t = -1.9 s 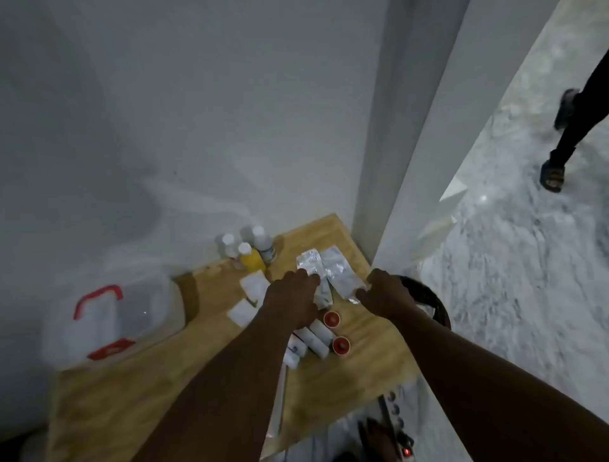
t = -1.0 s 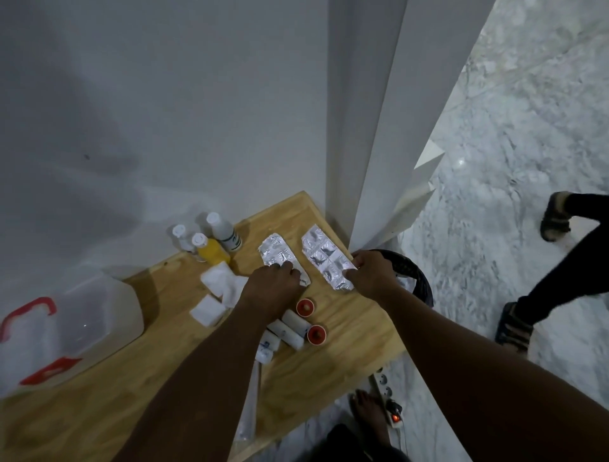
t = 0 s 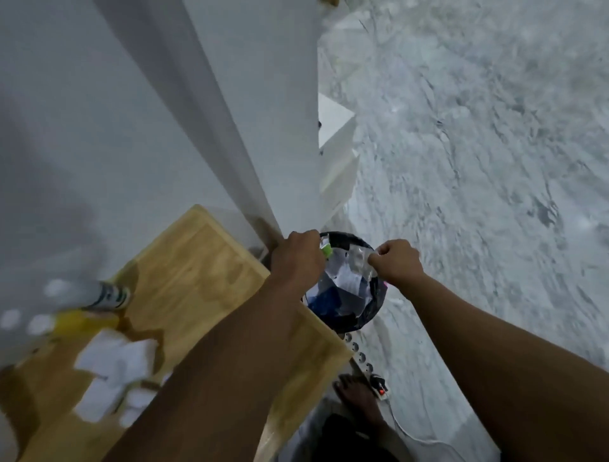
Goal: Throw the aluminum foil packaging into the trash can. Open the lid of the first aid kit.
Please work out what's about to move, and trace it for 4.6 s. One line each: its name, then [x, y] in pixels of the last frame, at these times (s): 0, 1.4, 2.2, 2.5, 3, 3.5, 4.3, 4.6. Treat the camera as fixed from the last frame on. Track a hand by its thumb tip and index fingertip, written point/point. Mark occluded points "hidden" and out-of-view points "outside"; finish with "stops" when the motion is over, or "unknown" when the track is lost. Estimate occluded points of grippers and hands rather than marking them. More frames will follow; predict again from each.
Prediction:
white first aid kit with red handle: [6, 440] [6, 440] [6, 440] [26, 349] [22, 381] [49, 378] [37, 383] [36, 387]
left hand: [314, 246]/[313, 249] [252, 257]/[245, 228] outside outside outside outside outside outside
right hand: [375, 259]/[377, 266] [280, 225]/[290, 233] outside outside outside outside outside outside

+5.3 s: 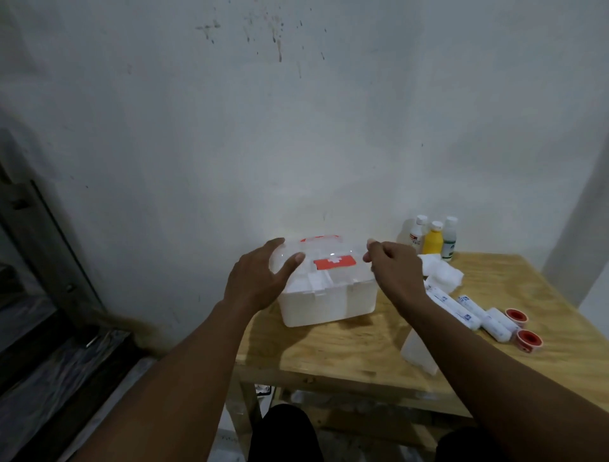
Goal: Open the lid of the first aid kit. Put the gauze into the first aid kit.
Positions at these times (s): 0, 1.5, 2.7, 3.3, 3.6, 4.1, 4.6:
flat white gauze packet: [419, 351] [419, 351] [410, 278] hidden hidden hidden hidden
left hand: [301, 253]/[282, 239] [278, 242]/[277, 254] [274, 268]/[277, 278] stops
right hand: [374, 241]/[368, 264] [363, 242]/[363, 245] [403, 262]/[419, 260] [343, 278]/[348, 261] [342, 281]/[347, 268] [345, 270]/[351, 273] [332, 234]/[325, 280]

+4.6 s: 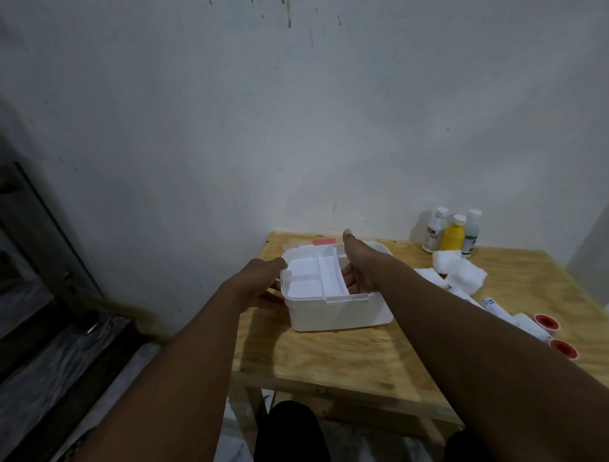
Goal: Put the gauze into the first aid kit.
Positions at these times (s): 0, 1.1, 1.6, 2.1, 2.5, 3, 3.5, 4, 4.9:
white first aid kit with red handle: [337, 288] [355, 283] [361, 281] [363, 283] [365, 285] [362, 291] [364, 292] [371, 280] [371, 280]
short white gauze roll: [531, 327] hidden hidden hidden [433, 244] [354, 282] [352, 285] [356, 282] [356, 282]
folded white gauze pad: [466, 275] [466, 275] [466, 275] [466, 275] [466, 275] [466, 275] [466, 275] [466, 275] [481, 272]
left hand: [285, 266]/[287, 277] [296, 252]/[295, 267] [301, 250]/[302, 264] [303, 253]/[306, 267] [304, 255]/[307, 271] [306, 256]/[309, 272] [307, 254]/[309, 272] [334, 223]/[327, 224] [449, 272]/[442, 257]
right hand: [345, 228]/[336, 278] [415, 252]/[417, 259] [473, 288]/[479, 283] [511, 305]/[510, 299] [438, 230]/[430, 227] [352, 265]/[352, 266] [347, 269]/[347, 269] [468, 237]/[468, 242] [495, 266]/[489, 271]

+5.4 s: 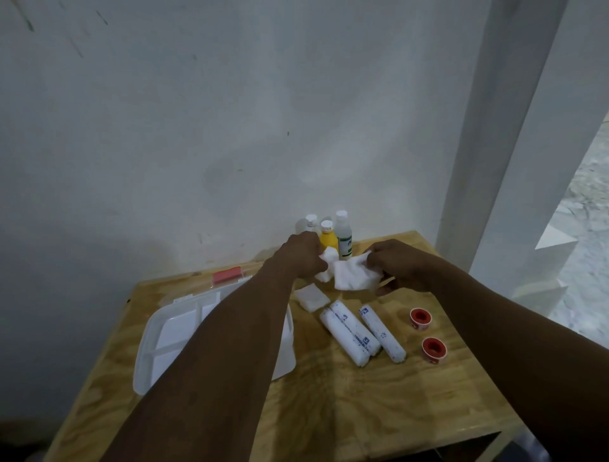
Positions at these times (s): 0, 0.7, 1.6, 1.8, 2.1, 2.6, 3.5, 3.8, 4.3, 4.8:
folded white gauze pad: [327, 264] [288, 239] [157, 319] [165, 324] [170, 323] [170, 323] [171, 322] [171, 322] [171, 322] hidden
folded white gauze pad: [356, 273] [332, 249] [157, 366] [155, 366] [154, 367] [154, 365] [154, 362] [154, 362] [154, 362] hidden
small square white gauze pad: [311, 297] [311, 297] [311, 297] [311, 297] [311, 297] [311, 297] [315, 281] [275, 260] [152, 267] [154, 319]
small white gauze wad: hidden [345, 287] [345, 287] [345, 287] [345, 287] [345, 287] [345, 287] [334, 291] [194, 275] [142, 369]
left hand: [324, 266]/[319, 255] [277, 237]/[285, 232] [156, 307]/[146, 313] [169, 315]/[161, 316] [174, 322]/[163, 318] [226, 265]/[225, 261] [313, 277]/[312, 261] [265, 260]/[275, 250] [145, 263]/[148, 257] [150, 311]/[152, 305]
right hand: [370, 267]/[363, 269] [341, 243]/[333, 241] [171, 352]/[174, 338] [169, 349]/[176, 340] [164, 342]/[176, 330] [291, 244]/[297, 248] [353, 268]/[356, 264] [334, 293]/[351, 286] [214, 277]/[224, 258] [158, 367]/[170, 327]

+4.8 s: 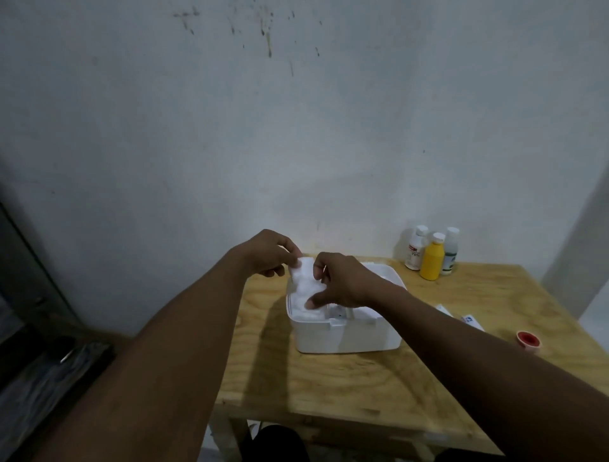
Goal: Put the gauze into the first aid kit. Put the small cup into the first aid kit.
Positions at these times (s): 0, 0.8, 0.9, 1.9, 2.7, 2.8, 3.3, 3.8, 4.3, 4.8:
small square white gauze pad: [303, 271] [299, 283] [299, 284] [304, 278] stops
small red and white cup-like tape roll: [528, 341] [528, 341] [528, 341] [528, 341] [484, 282] [451, 258] [325, 246] [334, 259] [334, 269] [334, 279]
small red and white cup-like tape roll: [544, 368] [544, 368] [544, 368] [550, 371] [520, 330] [494, 303] [338, 271] [334, 287] stops
left hand: [295, 267]/[296, 263] [297, 280]/[298, 278] [295, 281]/[298, 280] [513, 321]/[522, 322] [493, 281]/[475, 284] [459, 262]/[444, 261] [334, 248]/[325, 245] [335, 265]/[332, 259] [333, 275]/[334, 268] [334, 271]/[336, 274]
right hand: [306, 306]/[316, 280] [308, 302]/[300, 303] [309, 301]/[301, 302] [551, 368]/[546, 359] [514, 330]/[520, 334] [489, 301]/[498, 308] [333, 273]/[338, 274] [335, 282]/[331, 279] [349, 275]/[341, 274] [362, 282]/[355, 283]

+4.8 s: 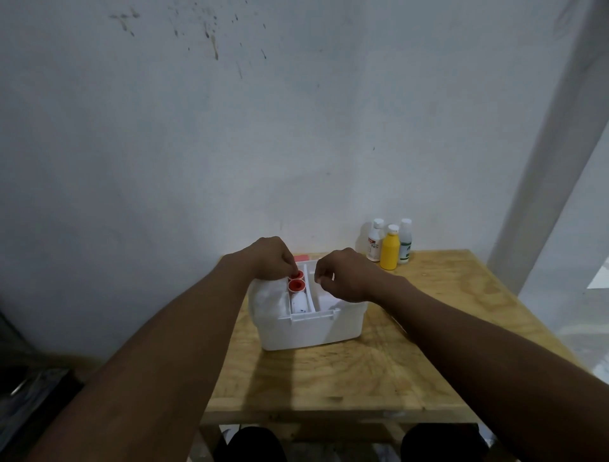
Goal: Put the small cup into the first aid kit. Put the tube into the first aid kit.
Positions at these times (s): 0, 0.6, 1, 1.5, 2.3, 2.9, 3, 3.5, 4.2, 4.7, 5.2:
long white tube with blue label: [411, 312] [411, 312] [411, 312] [421, 323] [349, 240] [321, 295] [322, 297] [319, 301] stops
long white tube with blue label: [434, 319] [434, 319] [434, 319] [448, 322] [390, 226] [336, 290] [336, 291] [337, 300] stops
left hand: [295, 268]/[298, 271] [372, 267]/[374, 262] [405, 292]/[399, 277] [425, 311]/[415, 283] [353, 236]/[348, 220] [325, 306]/[321, 285] [323, 311]/[320, 290] [322, 294]/[316, 292] [323, 299]/[319, 297] [316, 287]/[310, 294] [325, 266]/[326, 271]
right hand: [322, 277]/[316, 278] [410, 265]/[406, 269] [425, 299]/[426, 294] [430, 306]/[440, 304] [389, 230]/[393, 217] [336, 297]/[331, 281] [335, 297]/[331, 286] [341, 298]/[334, 292] [342, 298]/[336, 297] [343, 285]/[336, 290] [359, 265]/[351, 267]

